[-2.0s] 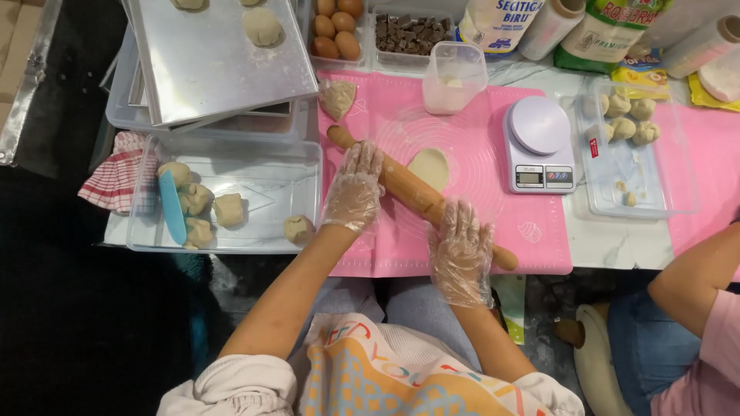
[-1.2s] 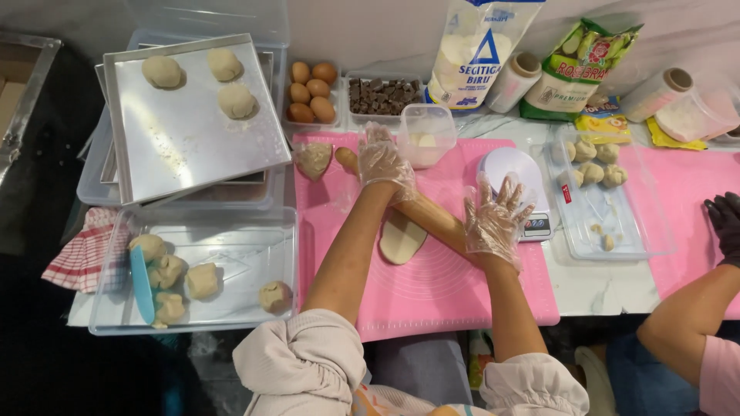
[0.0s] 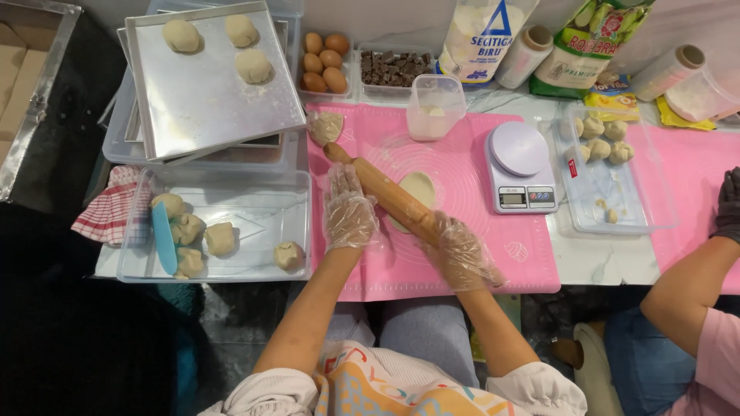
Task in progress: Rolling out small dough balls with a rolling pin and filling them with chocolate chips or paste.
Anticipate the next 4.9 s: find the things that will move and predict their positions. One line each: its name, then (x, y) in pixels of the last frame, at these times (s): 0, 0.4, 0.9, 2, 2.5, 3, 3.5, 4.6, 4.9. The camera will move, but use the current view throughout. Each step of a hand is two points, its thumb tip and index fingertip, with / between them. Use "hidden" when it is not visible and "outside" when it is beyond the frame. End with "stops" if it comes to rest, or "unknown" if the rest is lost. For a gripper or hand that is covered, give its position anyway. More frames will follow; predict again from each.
wooden rolling pin: (409, 213) (472, 168) (482, 168) (439, 197) (432, 202) (426, 213) (430, 206) (429, 200) (423, 208)
left hand: (373, 202)/(349, 168) (421, 176)/(427, 161) (422, 191)/(424, 187) (405, 139)/(399, 128) (407, 162)/(396, 143) (392, 186)/(385, 162) (375, 153)/(365, 138) (397, 151)/(381, 130) (379, 169)/(365, 148)
right hand: (410, 246)/(429, 213) (464, 220)/(494, 198) (469, 215)/(502, 196) (439, 225)/(450, 199) (452, 219)/(464, 208) (438, 239)/(461, 214) (446, 224)/(465, 195) (464, 205)/(467, 182) (442, 221)/(460, 201)

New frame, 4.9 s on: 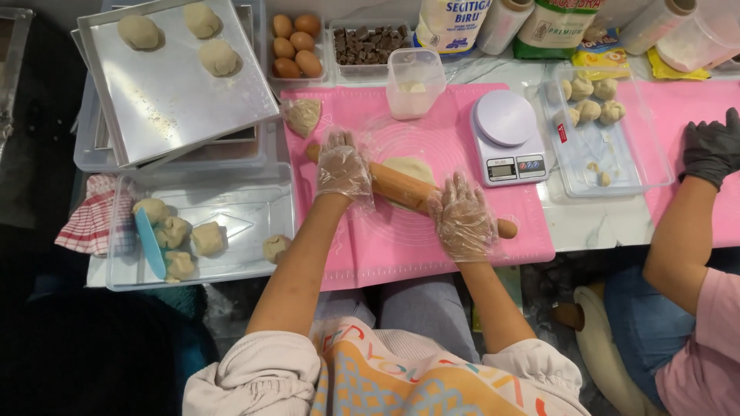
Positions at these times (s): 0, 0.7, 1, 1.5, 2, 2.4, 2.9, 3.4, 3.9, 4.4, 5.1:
wooden rolling pin: (410, 192) (410, 190) (419, 174) (423, 170) (410, 187) (405, 203) (416, 177) (420, 173) (411, 183) (405, 198) (415, 167)
left hand: (363, 156)/(347, 135) (368, 155)/(351, 132) (380, 132)/(371, 124) (392, 124)/(381, 120) (367, 167)/(361, 143) (359, 190)/(348, 161) (375, 130)/(367, 116) (380, 116)/(374, 108) (362, 150)/(354, 144) (355, 182)/(341, 154) (374, 189)/(366, 167)
right hand: (429, 204)/(447, 182) (437, 192)/(455, 164) (442, 158)/(461, 127) (454, 154)/(460, 132) (431, 200)/(448, 180) (413, 221)/(444, 201) (433, 167)/(456, 140) (439, 145)/(458, 125) (422, 193)/(443, 169) (413, 221)/(436, 196) (431, 189)/(434, 161)

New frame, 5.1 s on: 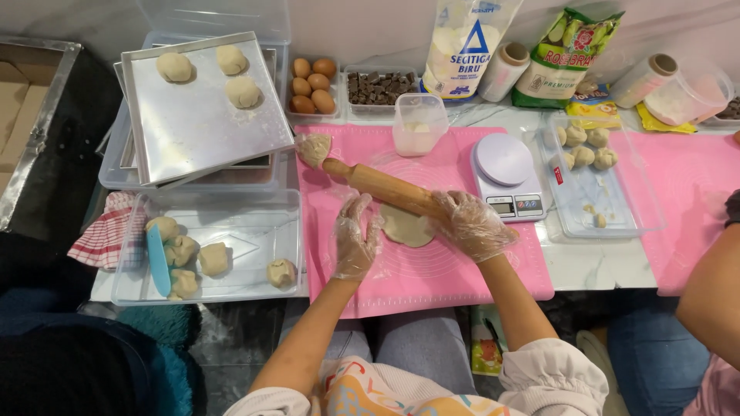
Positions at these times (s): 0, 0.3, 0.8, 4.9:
wooden rolling pin: (416, 200) (418, 200) (480, 175) (467, 184)
left hand: (376, 219)/(369, 197) (384, 232)/(380, 211) (391, 242)/(389, 219) unknown
right hand: (430, 221)/(434, 195) (431, 234)/(441, 204) (464, 198)/(476, 185) (410, 68)/(409, 58)

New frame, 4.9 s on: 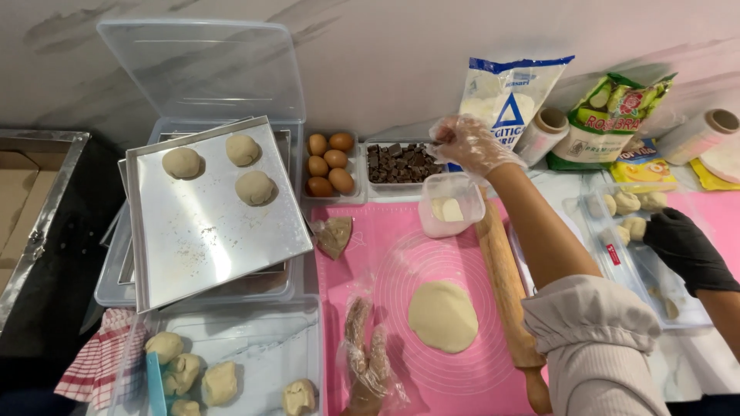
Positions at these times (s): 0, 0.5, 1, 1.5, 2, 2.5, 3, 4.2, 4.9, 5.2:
piece of pale dough: (443, 315) (443, 315) (443, 315) (443, 315) (444, 309) (452, 319) (452, 326) (447, 323) (451, 330) (453, 332)
dark chocolate chunk: (437, 142) (457, 307) (445, 324) stops
right hand: (436, 155)/(435, 143) (455, 309)/(454, 300) (446, 317)/(440, 311) (464, 292)/(463, 286) (456, 303)/(457, 297) (449, 303)/(445, 295) (471, 319)/(466, 308) (450, 300)/(444, 292) stops

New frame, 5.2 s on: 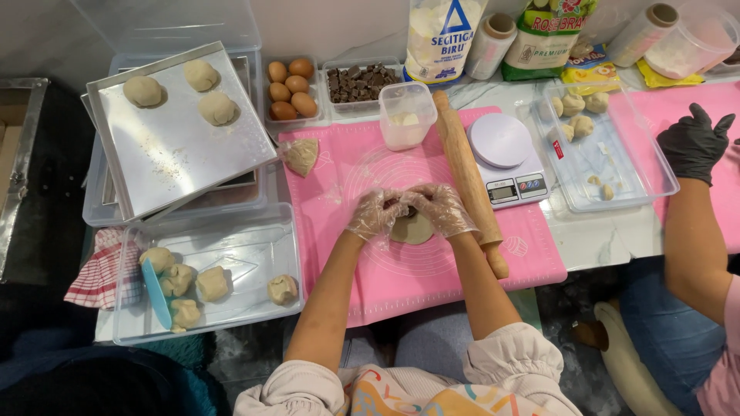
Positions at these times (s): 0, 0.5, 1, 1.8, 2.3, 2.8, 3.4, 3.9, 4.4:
left hand: (410, 206)/(409, 196) (406, 204)/(406, 197) (400, 207)/(398, 196) (393, 213)/(400, 209) (392, 226)/(395, 219) (397, 213)/(400, 210) (405, 209)/(409, 204) (401, 213)/(401, 207) (402, 234)/(406, 217)
right hand: (406, 196)/(405, 191) (410, 214)/(409, 204) (410, 208)/(403, 196) (428, 212)/(420, 198) (423, 222)/(419, 213) (415, 205)/(415, 200) (411, 208)/(409, 199) (418, 214)/(415, 202) (411, 230)/(405, 220)

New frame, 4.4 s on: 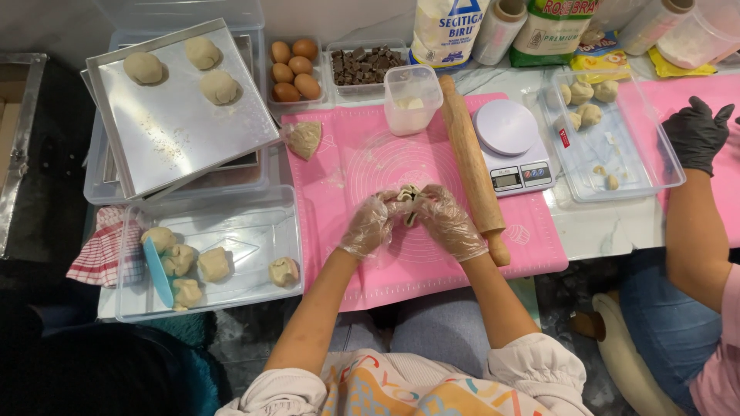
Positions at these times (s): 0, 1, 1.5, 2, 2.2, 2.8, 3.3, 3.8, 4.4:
piece of pale dough: (408, 205) (412, 198) (412, 196) (413, 196) (416, 195) (412, 194) (412, 194) (414, 190) (393, 214)
left hand: (404, 221)/(409, 204) (408, 201)/(412, 183) (404, 193)/(406, 180) (412, 195)/(415, 187) (414, 194)/(416, 190) (414, 191)/(411, 187) (413, 198)/(410, 193) (405, 194)/(411, 192) (359, 196)/(368, 182)
right hand: (414, 217)/(408, 207) (417, 202)/(414, 190) (415, 198)/(416, 184) (414, 200)/(416, 192) (415, 196)/(416, 193) (414, 208)/(415, 189) (411, 197)/(409, 191) (417, 191)/(416, 190) (408, 209)/(402, 194)

